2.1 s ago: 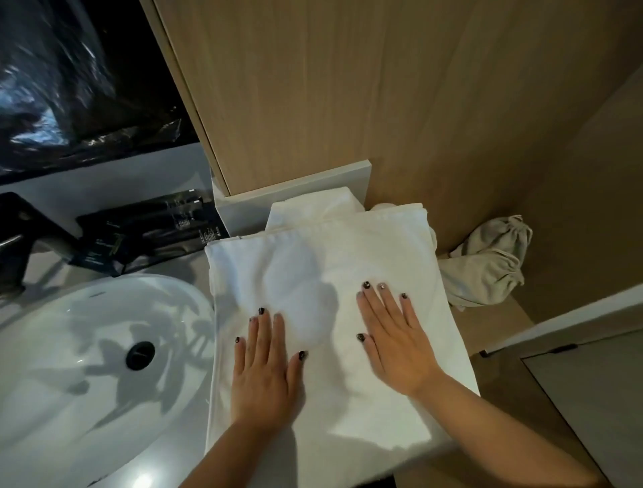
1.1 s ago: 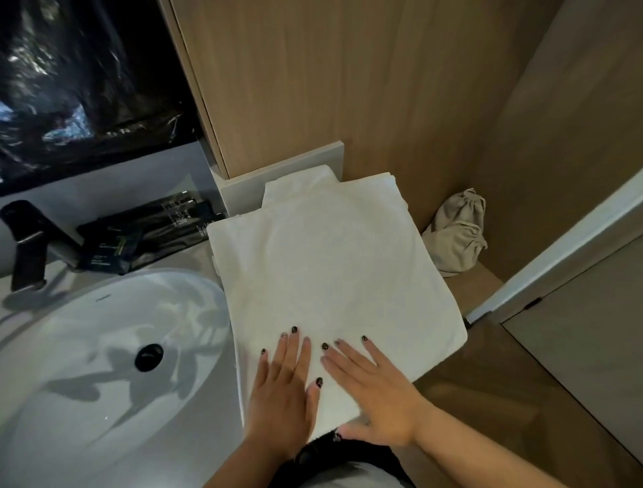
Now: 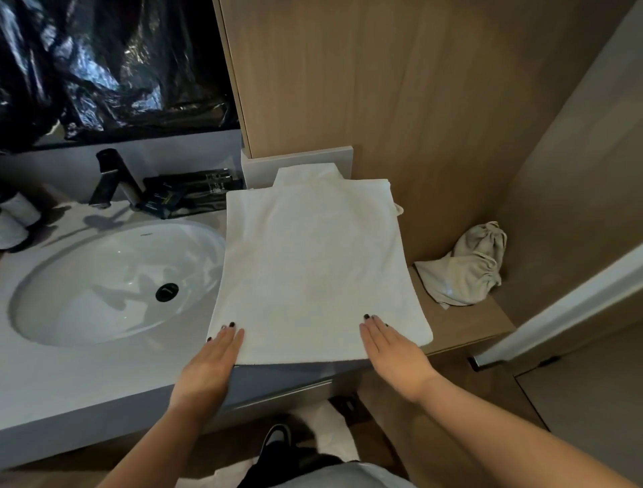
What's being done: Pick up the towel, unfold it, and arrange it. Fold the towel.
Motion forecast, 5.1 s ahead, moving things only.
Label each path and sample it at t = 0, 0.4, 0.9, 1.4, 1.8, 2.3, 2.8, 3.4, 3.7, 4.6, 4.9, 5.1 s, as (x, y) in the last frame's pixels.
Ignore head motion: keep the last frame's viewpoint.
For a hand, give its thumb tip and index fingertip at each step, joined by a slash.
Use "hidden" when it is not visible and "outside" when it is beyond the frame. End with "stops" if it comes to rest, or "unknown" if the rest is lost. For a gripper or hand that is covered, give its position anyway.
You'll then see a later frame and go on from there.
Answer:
white hand towel: (315, 267) (315, 268) (317, 269) (317, 265) (319, 268) (322, 281) (311, 292) (293, 264) (299, 265) (307, 267) (300, 294) (286, 339)
left hand: (210, 376)/(234, 332) (188, 390)/(219, 351) (232, 375)/(219, 370) (240, 350)/(246, 352) (208, 355)/(205, 339) (201, 353)/(204, 329) (173, 335)/(172, 339) (193, 246)/(198, 256) (216, 246)/(220, 260) (221, 232)/(232, 247) (177, 259)/(197, 263) (137, 297)/(165, 298)
right hand: (386, 351)/(361, 318) (423, 346)/(401, 314) (346, 369)/(343, 373) (369, 333)/(371, 330) (431, 324)/(434, 302) (446, 313)/(435, 297) (440, 295)/(439, 289) (391, 210)/(388, 205) (381, 206)/(377, 211) (402, 228)/(396, 228) (411, 251)/(403, 249) (391, 270)/(384, 270)

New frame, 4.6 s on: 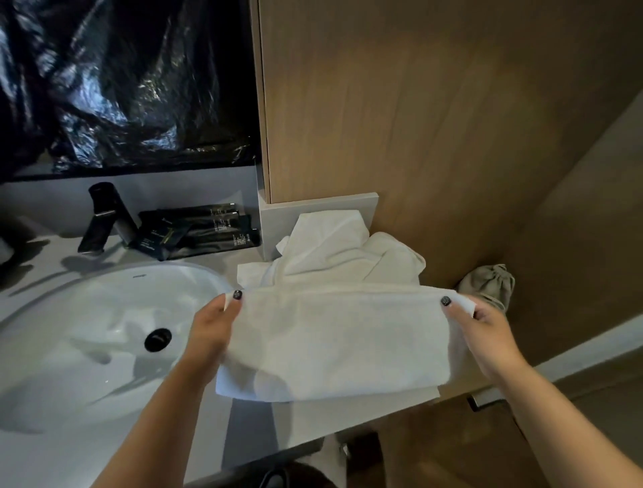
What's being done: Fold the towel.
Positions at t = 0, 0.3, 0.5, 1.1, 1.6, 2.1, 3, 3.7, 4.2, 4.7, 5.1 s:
white hand towel: (340, 340) (340, 384) (328, 448) (270, 443) (257, 413) (267, 404) (253, 412) stops
left hand: (238, 293)/(250, 310) (194, 341)/(216, 342) (147, 403)/(179, 395) (124, 413)/(137, 406) (129, 363)/(140, 366) (176, 385)/(152, 351) (188, 420)/(182, 372) (192, 434)/(188, 385) outside/(211, 436) outside/(213, 447) (198, 477)/(229, 419)
right hand: (446, 298)/(438, 297) (463, 331)/(453, 329) (444, 356)/(434, 354) (382, 383)/(376, 376) (358, 337)/(359, 339) (361, 326)/(363, 323) (277, 400)/(288, 356) (287, 484)/(284, 405) (265, 482)/(248, 437) outside/(255, 442) outside/(268, 443)

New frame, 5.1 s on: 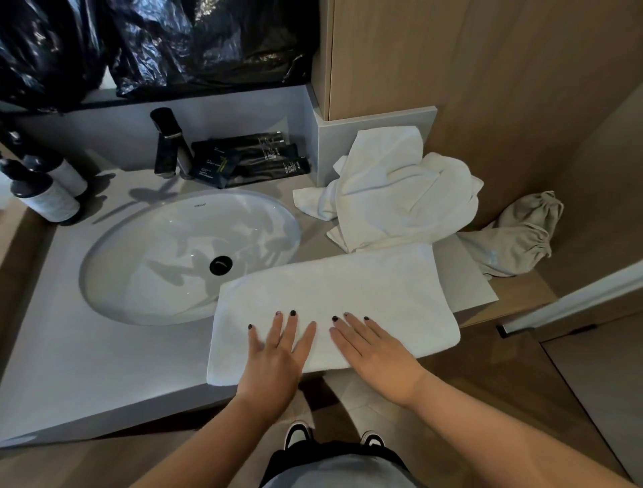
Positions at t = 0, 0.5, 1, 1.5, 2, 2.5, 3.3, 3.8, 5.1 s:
left hand: (289, 358)/(310, 313) (233, 362)/(254, 336) (233, 333)/(241, 324) (229, 298)/(223, 299) (233, 302)/(229, 308) (227, 318)/(223, 319) (222, 303)/(203, 327) (277, 291)/(267, 280) (295, 300)/(287, 268)
right hand: (368, 371)/(344, 334) (447, 358)/(411, 320) (440, 310)/(423, 300) (421, 284)/(435, 283) (419, 267)/(432, 274) (414, 266)/(428, 268) (404, 262)/(410, 257) (410, 264)/(420, 267) (308, 295)/(304, 266)

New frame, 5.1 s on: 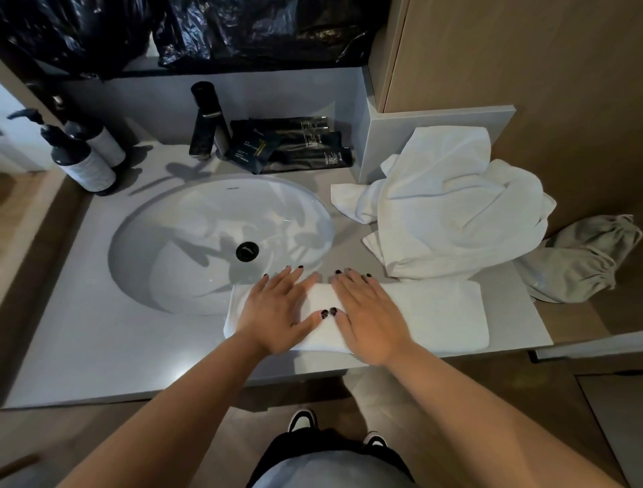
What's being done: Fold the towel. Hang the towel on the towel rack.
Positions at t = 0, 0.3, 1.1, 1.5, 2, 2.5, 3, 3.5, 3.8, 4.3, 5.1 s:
white hand towel: (357, 317) (355, 317) (359, 326) (358, 324) (362, 326) (356, 326) (359, 323) (348, 344) (358, 368) outside hidden
left hand: (319, 311)/(315, 272) (309, 302)/(286, 286) (291, 310)/(292, 285) (375, 329)/(360, 278) (293, 332)/(288, 293) (289, 333)/(285, 293) (325, 308)/(333, 278) (334, 337)/(337, 301) (341, 357)/(343, 323) outside/(509, 487) unknown
right hand: (334, 307)/(334, 273) (374, 316)/(373, 276) (436, 325)/(440, 291) (428, 319)/(462, 278) (427, 318)/(462, 279) (330, 359)/(336, 312) (401, 354)/(429, 340) (365, 352)/(371, 358) (373, 360)/(380, 348) outside/(604, 453) unknown

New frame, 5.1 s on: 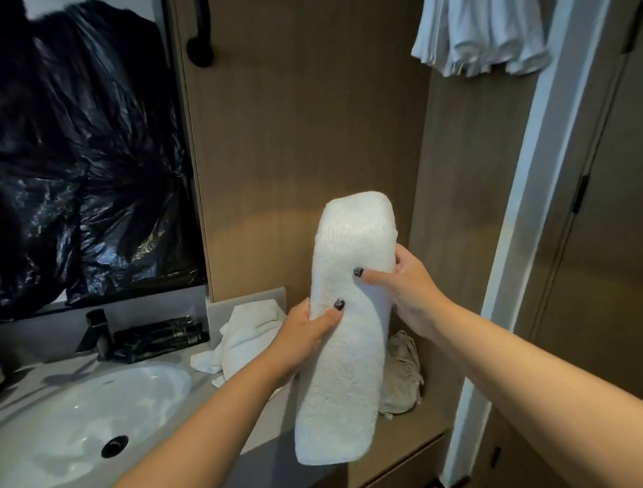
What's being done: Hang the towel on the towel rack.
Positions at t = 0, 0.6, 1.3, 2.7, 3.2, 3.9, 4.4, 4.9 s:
white hand towel: (349, 322) (335, 219) (425, 102) (415, 7) (415, 14) (414, 9) (420, 5) (420, 2)
left hand: (345, 302)/(346, 298) (334, 207)/(340, 219) (424, 51)/(431, 44) outside unknown
right hand: (355, 276)/(362, 246) (345, 125)/(358, 144) (438, 25)/(433, 34) outside (408, 27)/(409, 18) (416, 27)/(407, 18) (419, 27)/(410, 31) (424, 17)/(422, 23)

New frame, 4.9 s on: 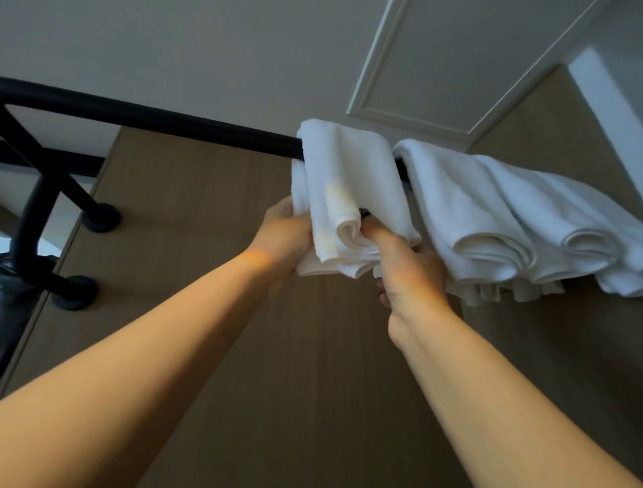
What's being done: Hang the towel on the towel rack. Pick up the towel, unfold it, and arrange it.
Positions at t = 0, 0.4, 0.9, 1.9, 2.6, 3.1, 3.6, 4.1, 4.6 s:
white hand towel: (352, 196) (344, 199) (346, 201) (373, 215) (367, 216) (370, 209) (367, 197) (367, 197) hidden
left hand: (329, 221)/(333, 212) (358, 186)/(330, 194) (358, 200)/(339, 190) (377, 244)/(360, 240) (409, 251)/(382, 246) (376, 276)/(304, 259) (282, 244)/(248, 228) outside unknown
right hand: (363, 215)/(376, 226) (335, 256)/(338, 258) (415, 159)/(392, 160) (289, 123)/(326, 140) (312, 128)/(335, 152) (345, 154)/(354, 130) (340, 194)/(347, 162) outside/(55, 403) unknown

